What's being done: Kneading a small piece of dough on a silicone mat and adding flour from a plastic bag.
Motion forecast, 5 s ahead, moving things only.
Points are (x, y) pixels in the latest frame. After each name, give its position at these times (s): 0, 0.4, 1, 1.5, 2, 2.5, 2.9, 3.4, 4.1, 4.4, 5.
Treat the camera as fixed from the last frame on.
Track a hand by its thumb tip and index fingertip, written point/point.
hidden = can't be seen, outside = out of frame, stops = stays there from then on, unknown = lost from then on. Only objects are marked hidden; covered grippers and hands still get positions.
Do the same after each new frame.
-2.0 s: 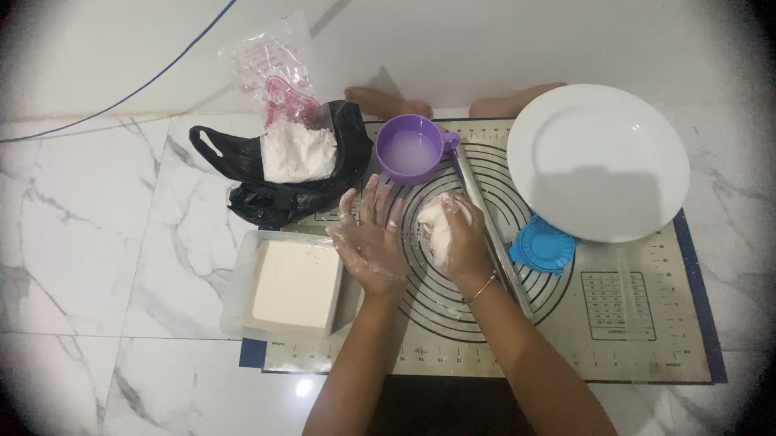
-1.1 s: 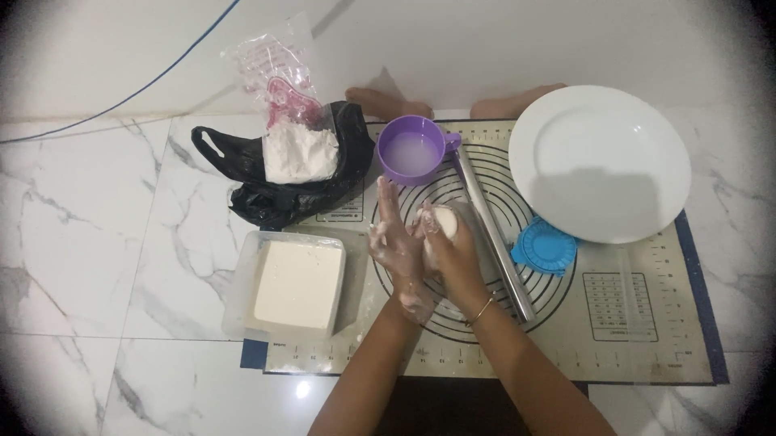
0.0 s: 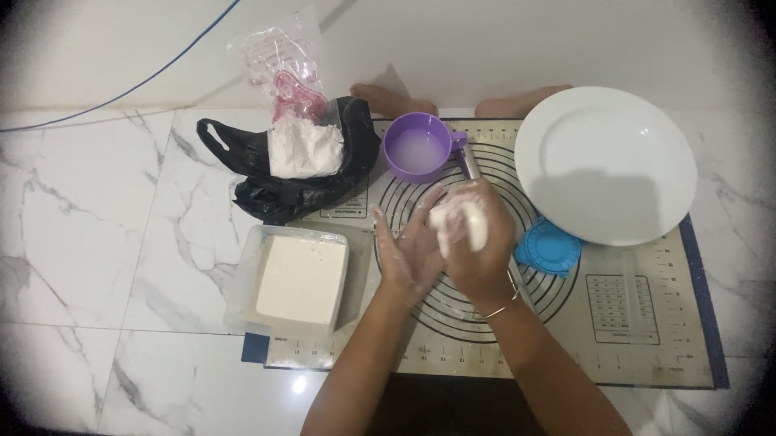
white dough ball: (460, 224) (440, 231) (415, 238) (412, 252) (418, 247) (432, 233) (448, 234) (453, 242) (431, 228) (443, 223) (446, 230)
left hand: (367, 209)/(437, 182) (368, 214)/(436, 181) (364, 198)/(417, 212) (390, 204)/(413, 241) (437, 211)/(426, 249) (406, 233)/(394, 179) (389, 231)/(409, 186) (390, 236)/(415, 193) (373, 234)/(399, 197) (362, 239)/(391, 198) (376, 227)/(399, 220)
right hand: (447, 211)/(444, 207) (432, 214)/(426, 216) (463, 225)/(438, 197) (480, 211)/(439, 212) (441, 244)/(420, 186) (415, 231)/(417, 212) (423, 226)/(425, 235) (435, 225)/(438, 232) (450, 210)/(443, 214) (457, 209)/(441, 198) (470, 216)/(458, 199)

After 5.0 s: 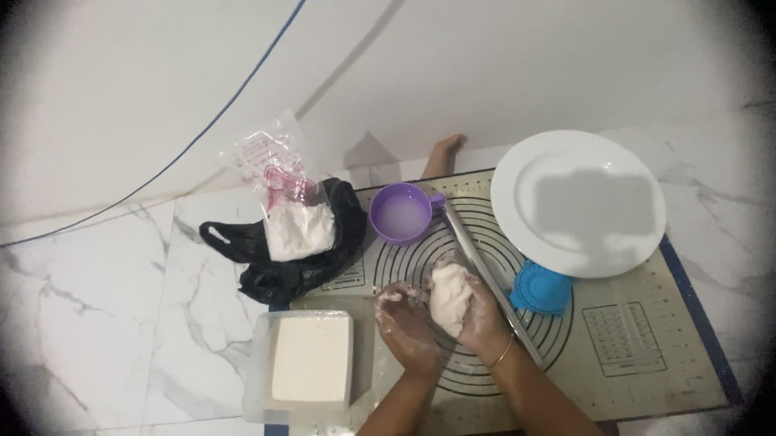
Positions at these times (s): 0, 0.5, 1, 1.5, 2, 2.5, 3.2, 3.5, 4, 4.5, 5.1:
white dough ball: (449, 298) (451, 315) (457, 321) (460, 311) (455, 298) (409, 302) (417, 311) (416, 310) (429, 316) (437, 313) (447, 303)
left hand: (381, 312)/(402, 301) (375, 318)/(395, 304) (395, 291)/(416, 282) (418, 296)/(439, 286) (420, 288)/(443, 268) (374, 276)/(399, 283) (400, 280)/(407, 288) (399, 277)/(405, 288) (467, 321)/(439, 281) (434, 344)/(404, 265) (367, 299)/(397, 262)
right hand: (470, 282)/(457, 264) (466, 278)/(454, 289) (473, 273)/(461, 295) (476, 264)/(466, 286) (494, 264)/(464, 259) (408, 377)/(409, 308) (484, 323)/(467, 289) (475, 311)/(450, 290) (468, 280)/(428, 272) (433, 293)/(414, 291) (446, 280)/(445, 286)

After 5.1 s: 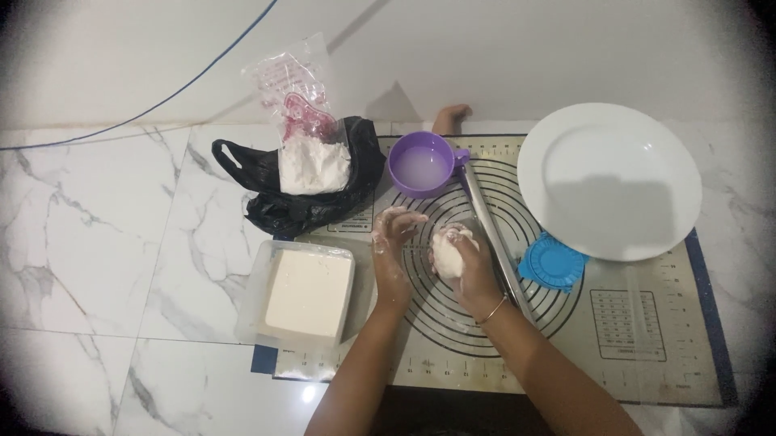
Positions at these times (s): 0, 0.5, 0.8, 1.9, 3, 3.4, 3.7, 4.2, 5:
white dough ball: (449, 253) (450, 254) (440, 247) (418, 263) (417, 257) (433, 246) (450, 250) (461, 257) (453, 268)
left hand: (370, 235)/(404, 207) (402, 225)/(421, 211) (424, 224)/(444, 209) (401, 220)/(416, 244) (403, 221)/(414, 247) (378, 239)/(400, 203) (357, 239)/(387, 209) (368, 231)/(394, 209) (419, 235)/(429, 226)
right hand: (451, 229)/(449, 236) (446, 230)/(446, 231) (432, 262)/(447, 220) (464, 238)/(438, 218) (408, 277)/(421, 229) (435, 239)/(435, 226) (452, 227)/(452, 214) (507, 213)/(464, 232) (463, 215)/(465, 245)

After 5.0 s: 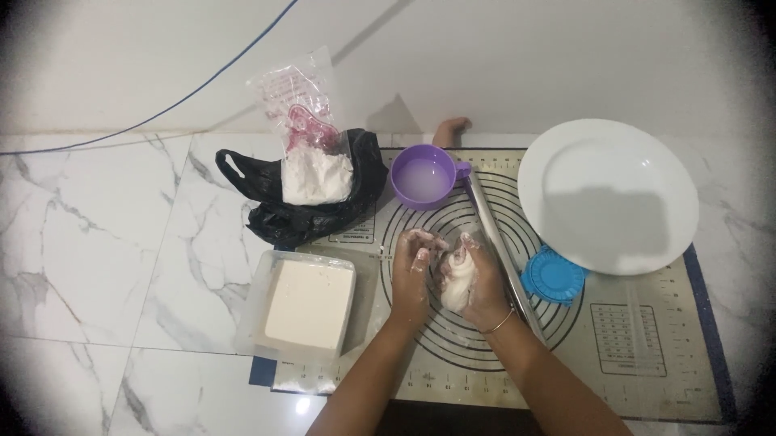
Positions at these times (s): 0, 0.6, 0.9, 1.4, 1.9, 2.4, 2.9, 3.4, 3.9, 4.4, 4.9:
white dough ball: (457, 279) (423, 246) (412, 258) (413, 272) (409, 270) (406, 262) (450, 251) (462, 259) (468, 273) stops
left hand: (425, 246)/(435, 236) (392, 229)/(422, 219) (381, 233)/(419, 225) (395, 237)/(414, 254) (388, 238)/(416, 255) (391, 228)/(405, 241) (378, 249)/(401, 214) (370, 237)/(409, 220) (383, 236)/(413, 226) (389, 235)/(415, 227) (441, 249)/(448, 242)
right hand: (468, 227)/(470, 256) (463, 271)/(419, 229) (465, 286)/(423, 272) (484, 271)/(434, 262) (481, 262)/(436, 256) (433, 261)/(423, 226) (459, 245)/(452, 231) (480, 251)/(457, 209) (501, 232)/(477, 260) (482, 235)/(468, 262) (488, 226)/(479, 251)

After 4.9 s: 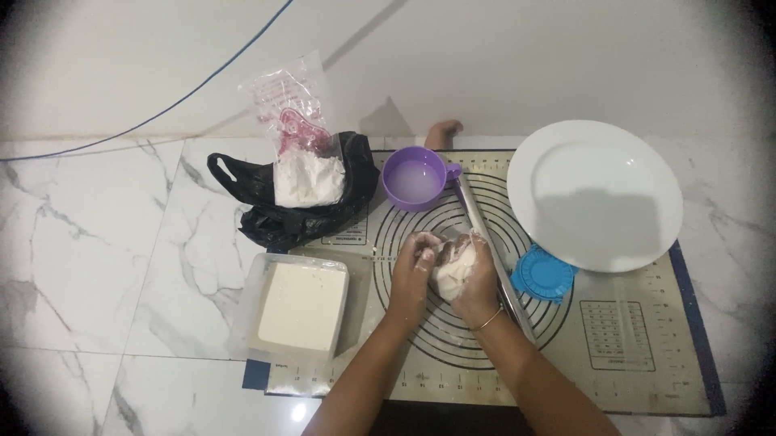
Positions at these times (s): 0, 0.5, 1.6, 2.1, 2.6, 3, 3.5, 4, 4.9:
white dough ball: (455, 270) (398, 254) (395, 274) (412, 255) (443, 267) (443, 267) (449, 270) (453, 258) (410, 259)
left hand: (430, 248)/(438, 241) (353, 237)/(388, 230) (365, 269)/(378, 250) (352, 233)/(389, 213) (344, 249)/(381, 214) (355, 239)/(384, 220) (382, 237)/(405, 228) (400, 235)/(429, 223) (402, 231)/(412, 231)
right hand: (478, 225)/(469, 250) (473, 288)/(448, 230) (449, 258)/(426, 250) (403, 266)/(415, 224) (460, 240)/(439, 227) (483, 216)/(455, 245) (476, 223)/(466, 259) (490, 213)/(454, 231) (422, 232)/(411, 212)

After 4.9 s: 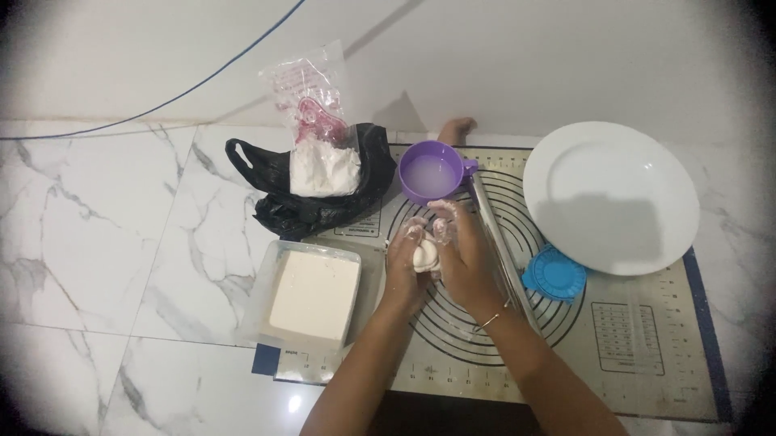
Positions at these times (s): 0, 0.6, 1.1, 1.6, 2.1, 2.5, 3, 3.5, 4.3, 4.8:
white dough ball: (426, 253) (427, 253) (436, 248) (457, 252) (499, 244) (435, 236) (426, 234) (421, 234) (398, 257) hidden
left hand: (418, 226)/(427, 226) (423, 227)/(426, 238) (425, 257)/(406, 212) (444, 288)/(437, 224) (364, 275)/(371, 233) (359, 274)/(373, 234) (353, 265)/(371, 233) (359, 250)/(375, 225) (341, 282)/(349, 256) (338, 286)/(349, 263)
right hand: (442, 227)/(430, 207) (449, 218)/(427, 206) (421, 261)/(419, 225) (467, 224)/(452, 246) (543, 203)/(514, 226) (429, 243)/(444, 217) (423, 257)/(436, 209) (435, 247)/(432, 218) (393, 279)/(387, 258) (380, 258)/(388, 246)

